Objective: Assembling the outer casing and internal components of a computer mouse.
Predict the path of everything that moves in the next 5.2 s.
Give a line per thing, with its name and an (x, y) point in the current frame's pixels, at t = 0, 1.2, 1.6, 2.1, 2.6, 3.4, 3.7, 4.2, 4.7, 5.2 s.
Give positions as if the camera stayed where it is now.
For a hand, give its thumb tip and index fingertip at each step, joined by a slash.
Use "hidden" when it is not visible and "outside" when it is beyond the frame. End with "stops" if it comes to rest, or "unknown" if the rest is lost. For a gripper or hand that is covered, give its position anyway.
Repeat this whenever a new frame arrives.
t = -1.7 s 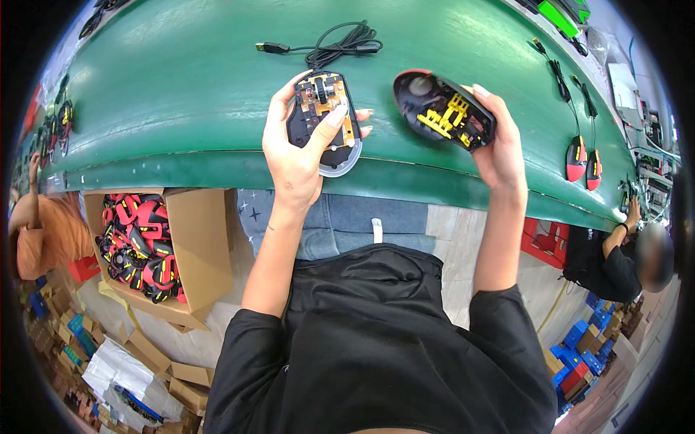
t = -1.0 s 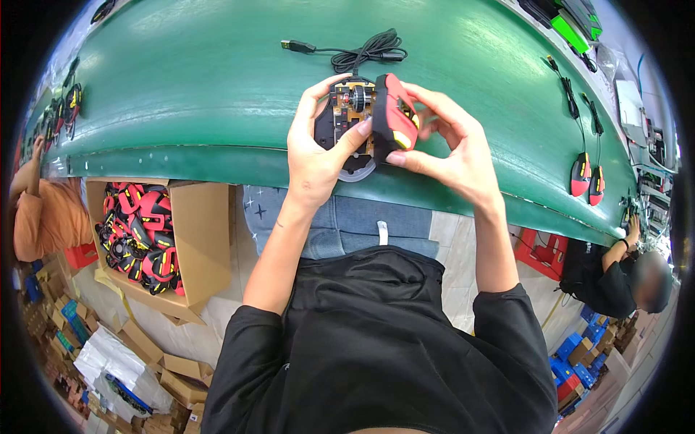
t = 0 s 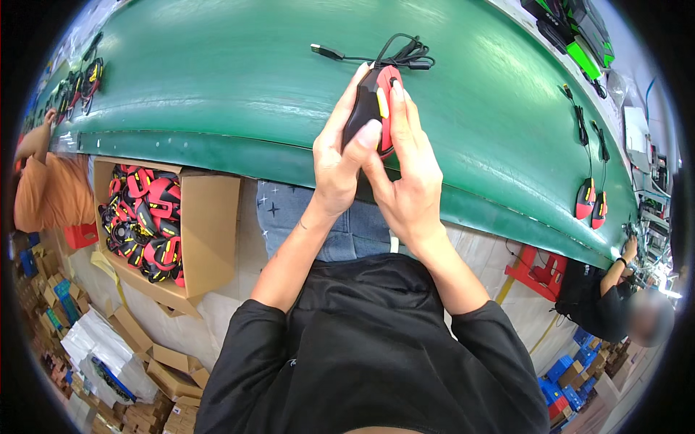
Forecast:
red and black mouse top shell: (377, 109) (389, 139) (463, 124) (571, 187) (584, 206) hidden hidden hidden (587, 214) (587, 214)
red and black mouse top shell: (93, 76) (93, 76) (93, 76) (93, 76) (93, 76) (106, 71) (117, 63) (192, 63) (502, 122) (502, 122)
wired mouse base with circuit board: hidden hidden hidden hidden hidden hidden (137, 69) (195, 61) (238, 86) (353, 130)
left hand: (375, 123)/(368, 75) (358, 141)/(350, 109) (376, 134)/(368, 92) (391, 144)/(394, 125) (261, 100)/(261, 87) (119, 66)/(108, 75) (137, 65)/(122, 67) (212, 60)/(203, 53) (262, 74)/(221, 63) (367, 117)/(363, 84)
right hand: (360, 153)/(394, 93) (369, 165)/(384, 119) (388, 160)/(416, 119) (577, 188)/(577, 186) (578, 185)/(582, 186) (346, 99)/(336, 94) (166, 61)/(139, 57) (254, 54)/(231, 35) (524, 103)/(524, 93) (397, 102)/(394, 81)

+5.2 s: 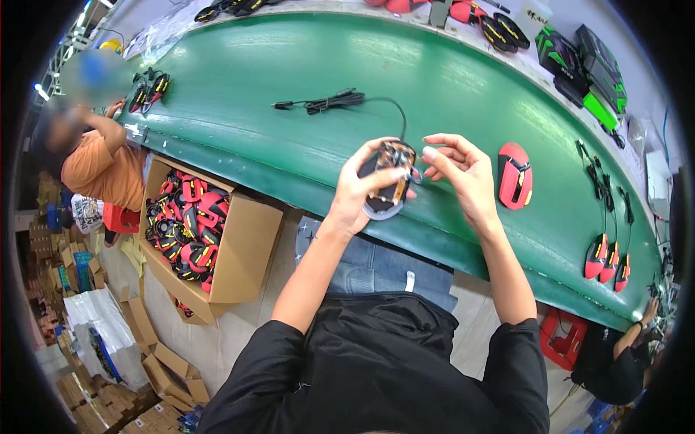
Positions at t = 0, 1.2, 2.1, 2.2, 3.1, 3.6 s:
red and black mouse top shell: (515, 176) (515, 176) (465, 145) (469, 137) (375, 153) (390, 177)
wired mouse base with circuit board: (388, 179) (380, 170) (377, 166) (378, 165) (375, 157) (403, 166)
left hand: (399, 168)/(399, 141) (393, 162)/(370, 132) (395, 155)/(375, 127) (395, 156)/(377, 128) (392, 163)/(384, 123) (382, 174)/(385, 151)
right hand: (424, 158)/(424, 141) (403, 185)/(396, 168) (501, 157)/(490, 123) (495, 146)/(499, 116) (381, 182)/(400, 131) (405, 209)/(428, 162)

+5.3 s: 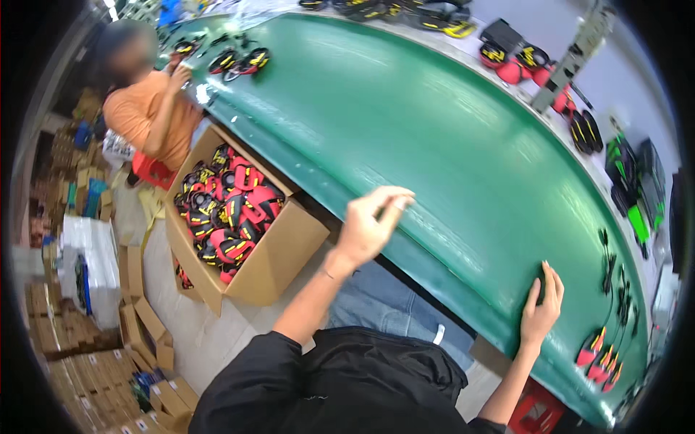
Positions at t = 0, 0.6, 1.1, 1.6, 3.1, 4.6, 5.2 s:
red and black mouse top shell: (254, 61) (256, 66) (270, 67) (430, 164) (549, 260) (503, 252) (498, 248)
wired mouse base with circuit board: (235, 72) (256, 76) (267, 79) (387, 154) (484, 254) (462, 246) (454, 247)
left hand: (405, 201)/(410, 195) (260, 66)/(236, 61) (283, 67)/(270, 68) (433, 146)/(417, 146) (443, 203)/(456, 206) (466, 228)/(459, 202) (464, 226)/(458, 196)
right hand: (540, 283)/(547, 264) (547, 287)/(551, 271) (548, 264)/(550, 254) (444, 217)/(441, 185) (467, 240)/(469, 236) (520, 255)/(518, 240) (493, 239)/(514, 213)

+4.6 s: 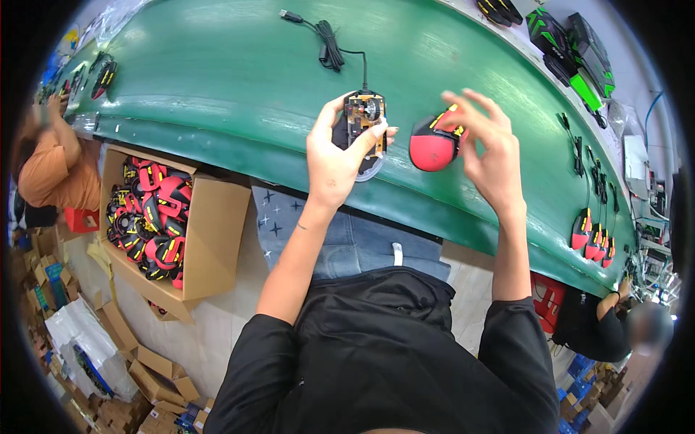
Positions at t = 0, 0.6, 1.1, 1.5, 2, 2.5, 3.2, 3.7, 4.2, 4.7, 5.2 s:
red and black mouse top shell: (439, 139) (431, 136) (359, 130) (358, 120) (377, 130) (391, 162) (375, 147) (370, 150) (361, 150) (370, 150) (379, 155)
wired mouse base with circuit board: (362, 135) (362, 136) (348, 133) (349, 123) (354, 130) (390, 146) hidden hidden hidden hidden hidden
left hand: (384, 125)/(367, 101) (382, 124)/(364, 95) (327, 102)/(368, 81) (382, 145)/(364, 78) (372, 139)/(361, 106) (336, 149)/(356, 120) (348, 128)/(353, 112) (362, 129)/(361, 114) (350, 135)/(351, 116) (357, 132)/(362, 114) (371, 139)/(371, 117)
right hand: (462, 139)/(453, 123) (423, 130)/(439, 95) (354, 136)/(381, 86) (350, 147)/(404, 79) (390, 157)/(399, 120) (386, 193)/(409, 149) unknown

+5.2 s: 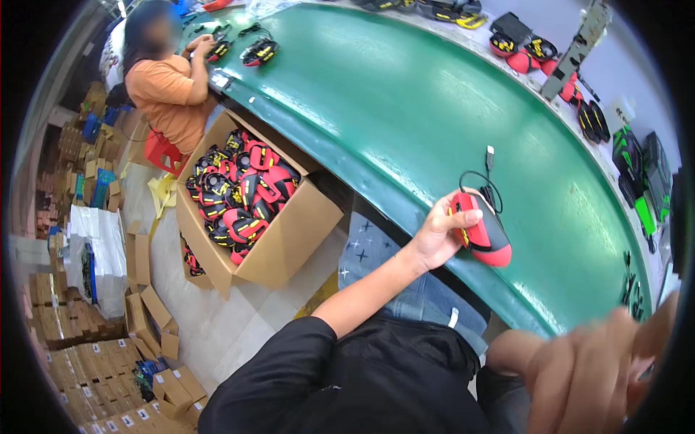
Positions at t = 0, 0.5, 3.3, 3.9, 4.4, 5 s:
red and black mouse top shell: (260, 52) (260, 52) (256, 59) (304, 78) (326, 75) (318, 80)
wired mouse base with circuit board: hidden hidden hidden (244, 49) (269, 53) (397, 67)
left hand: (476, 213)/(478, 196) (485, 220)/(489, 196) (265, 70)/(239, 57) (327, 93)/(300, 77) (340, 93)/(315, 76) (332, 95)/(308, 75)
right hand: (580, 354)/(591, 321) (491, 258)/(524, 231) unknown

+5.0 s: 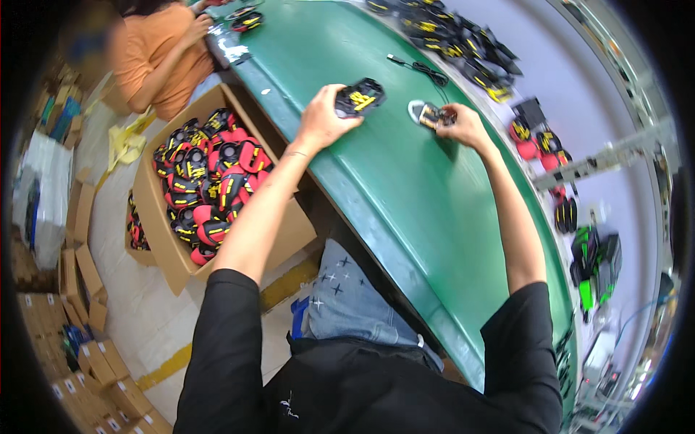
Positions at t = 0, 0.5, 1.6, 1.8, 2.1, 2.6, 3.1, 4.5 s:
red and black mouse top shell: (358, 99) (496, 270) (529, 293) stops
wired mouse base with circuit board: (431, 115) (511, 267) (501, 279) (496, 288) (504, 295) (505, 296) (504, 296) (511, 278)
left hand: (360, 116)/(344, 86) (488, 296)/(494, 253) (496, 265)/(498, 261) (502, 266)/(492, 274) (506, 273)/(490, 287) (504, 272)/(490, 282) (505, 276)/(489, 279) (509, 237)/(505, 256)
right hand: (438, 131)/(445, 110) (510, 279)/(506, 249) (511, 268)/(518, 259) (502, 264)/(506, 251) (507, 276)/(510, 258) (506, 284)/(509, 280) (507, 291)/(510, 288) (504, 280)/(510, 275)

